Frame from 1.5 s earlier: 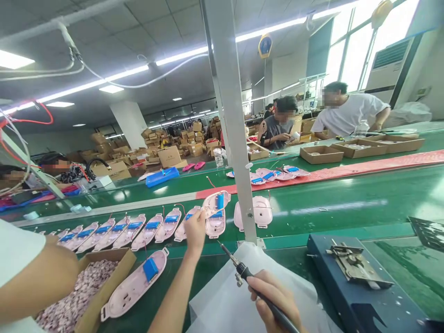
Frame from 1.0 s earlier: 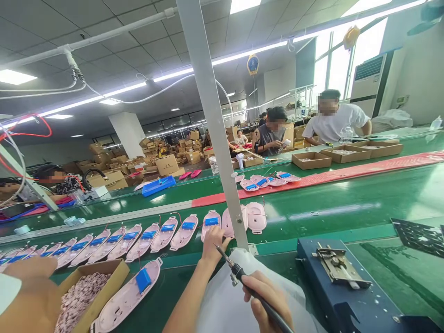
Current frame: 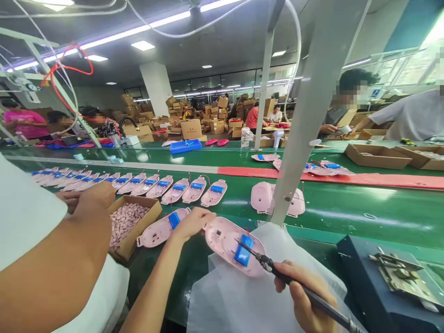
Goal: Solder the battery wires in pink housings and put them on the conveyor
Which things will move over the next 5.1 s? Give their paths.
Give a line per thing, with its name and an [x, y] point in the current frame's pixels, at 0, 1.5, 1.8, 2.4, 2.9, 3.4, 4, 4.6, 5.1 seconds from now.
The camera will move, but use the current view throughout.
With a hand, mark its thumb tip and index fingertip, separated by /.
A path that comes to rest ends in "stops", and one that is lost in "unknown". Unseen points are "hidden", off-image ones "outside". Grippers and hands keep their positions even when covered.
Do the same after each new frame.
black soldering iron: [295, 283] [289, 259] [293, 259] [296, 260] [294, 260] [294, 259] [292, 261] [293, 262] [285, 259]
pink housing with blue battery: [234, 246] [251, 262] [255, 261] [256, 265] stops
left hand: [222, 216]/[207, 227] [231, 249]/[232, 235] [230, 266]/[230, 256] [235, 278]/[236, 263] [235, 276]/[237, 261] [237, 276]/[238, 261] [234, 274]/[236, 258] [235, 273]/[240, 258] [232, 274]/[237, 261]
right hand: [293, 281]/[276, 266] [283, 248]/[271, 250] [284, 246]/[271, 248] [282, 246]/[271, 249] [281, 247]/[270, 250] [280, 246]/[269, 249] [278, 250]/[268, 250] [278, 250]/[269, 249] [271, 245]/[263, 257]

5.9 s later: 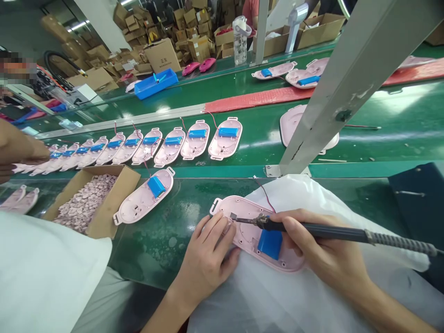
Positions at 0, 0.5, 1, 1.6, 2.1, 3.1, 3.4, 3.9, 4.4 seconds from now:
black soldering iron: [305, 228] [303, 230] [303, 232] [302, 232] [303, 233] [307, 231] [319, 230] outside hidden
pink housing with blue battery: [261, 234] [261, 235] [261, 235] [261, 235] [261, 235] [260, 234] [259, 232] [245, 225] [227, 114]
left hand: [235, 243]/[238, 227] [234, 243]/[238, 229] [235, 243]/[238, 229] [234, 243]/[238, 229] [234, 243]/[237, 229] [235, 244]/[237, 229] [221, 244]/[228, 232] [222, 200]/[205, 212] [217, 113]/[221, 124]
right hand: [281, 216]/[270, 227] [279, 219]/[267, 226] [278, 219]/[266, 227] [277, 221]/[267, 228] [277, 221]/[266, 228] [280, 217]/[269, 225] [294, 214]/[277, 223] [436, 272]/[350, 234] unknown

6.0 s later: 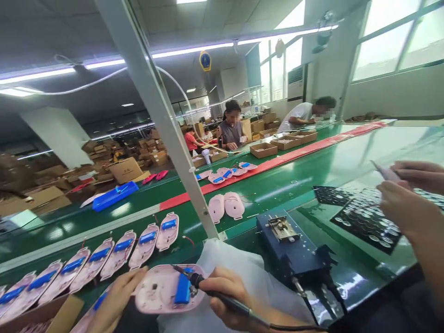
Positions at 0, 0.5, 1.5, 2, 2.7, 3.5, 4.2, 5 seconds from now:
black soldering iron: [222, 298] [219, 268] [217, 275] [215, 276] [215, 277] [215, 277] [213, 277] [213, 280]
pink housing with blue battery: [169, 289] [210, 300] [214, 301] [214, 301] [213, 301] [213, 301] [199, 297] [206, 237]
left hand: [166, 266]/[155, 284] [180, 277]/[182, 290] [180, 281]/[184, 290] [180, 281]/[184, 290] [181, 281]/[184, 291] [181, 282]/[184, 291] [168, 284]/[167, 298] unknown
right hand: [210, 311]/[195, 291] [209, 262]/[209, 275] [207, 271]/[207, 283] [205, 272]/[205, 285] [204, 272]/[206, 286] [204, 272]/[203, 286] [209, 276]/[201, 270] [217, 301]/[204, 279]

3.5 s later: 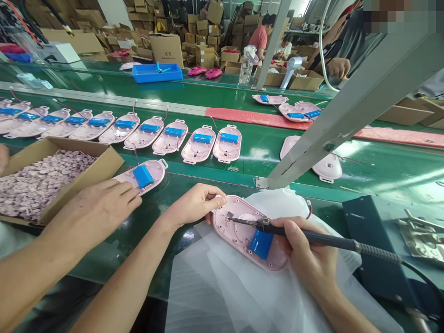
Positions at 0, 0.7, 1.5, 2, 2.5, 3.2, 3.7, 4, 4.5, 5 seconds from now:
black soldering iron: [305, 237] [360, 264] [408, 295] [407, 303] [349, 297] [328, 262] [294, 232] stops
pink housing with blue battery: [250, 233] [238, 222] [270, 172] [286, 147] stops
pink housing with blue battery: [228, 144] [228, 144] [228, 144] [228, 144] [233, 174] [246, 238] [245, 235] stops
left hand: [229, 201]/[227, 210] [222, 198]/[211, 207] unknown
right hand: [284, 219]/[269, 228] [344, 253]/[319, 230] outside/[386, 280] outside/[364, 275] [339, 291]/[321, 265] [316, 245]/[283, 239] [281, 218]/[265, 222] stops

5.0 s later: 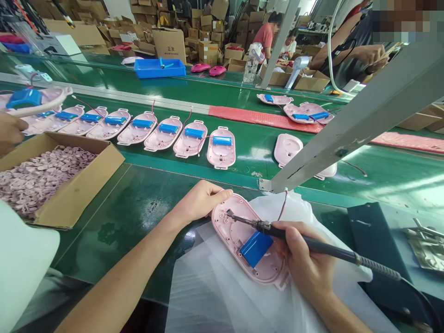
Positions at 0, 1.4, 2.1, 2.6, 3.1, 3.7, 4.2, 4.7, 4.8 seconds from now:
black soldering iron: [300, 240] [304, 240] outside outside [390, 317] [375, 315] outside [319, 247] [311, 240]
pink housing with blue battery: [250, 239] [251, 240] [236, 142] [294, 139] [282, 151] stops
pink housing with blue battery: [221, 148] [221, 148] [221, 148] [221, 148] [221, 148] [239, 151] [236, 233] [253, 244] [256, 246]
left hand: [235, 193]/[213, 206] [235, 194]/[213, 206] [213, 128]/[209, 135] [282, 160]/[288, 161] [233, 161]/[224, 166] [236, 149]/[230, 153] [208, 183]/[204, 184] unknown
right hand: [286, 227]/[270, 230] [290, 225]/[272, 229] [386, 304]/outside unknown

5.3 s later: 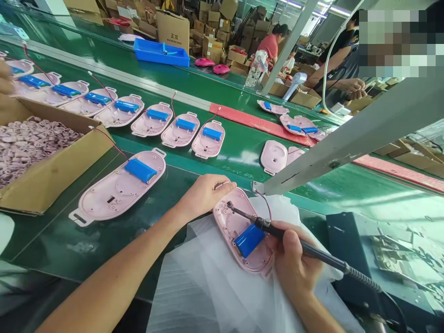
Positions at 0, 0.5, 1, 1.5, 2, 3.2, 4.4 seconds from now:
black soldering iron: [291, 240] [292, 240] [293, 242] [292, 242] [294, 242] [302, 246] [378, 288]
pink housing with blue battery: [244, 231] [244, 230] [245, 230] [245, 230] [245, 230] [245, 231] [279, 146]
left hand: [236, 184]/[226, 198] [236, 184]/[228, 199] [236, 184]/[229, 198] [236, 184]/[228, 199] [236, 185]/[226, 198] [234, 185]/[223, 199] [267, 155]/[264, 157]
right hand: [286, 230]/[270, 227] [285, 227]/[267, 226] [284, 228]/[267, 227] [283, 228]/[267, 227] [285, 230]/[269, 227] [292, 232]/[277, 225] [361, 288]/[365, 255]

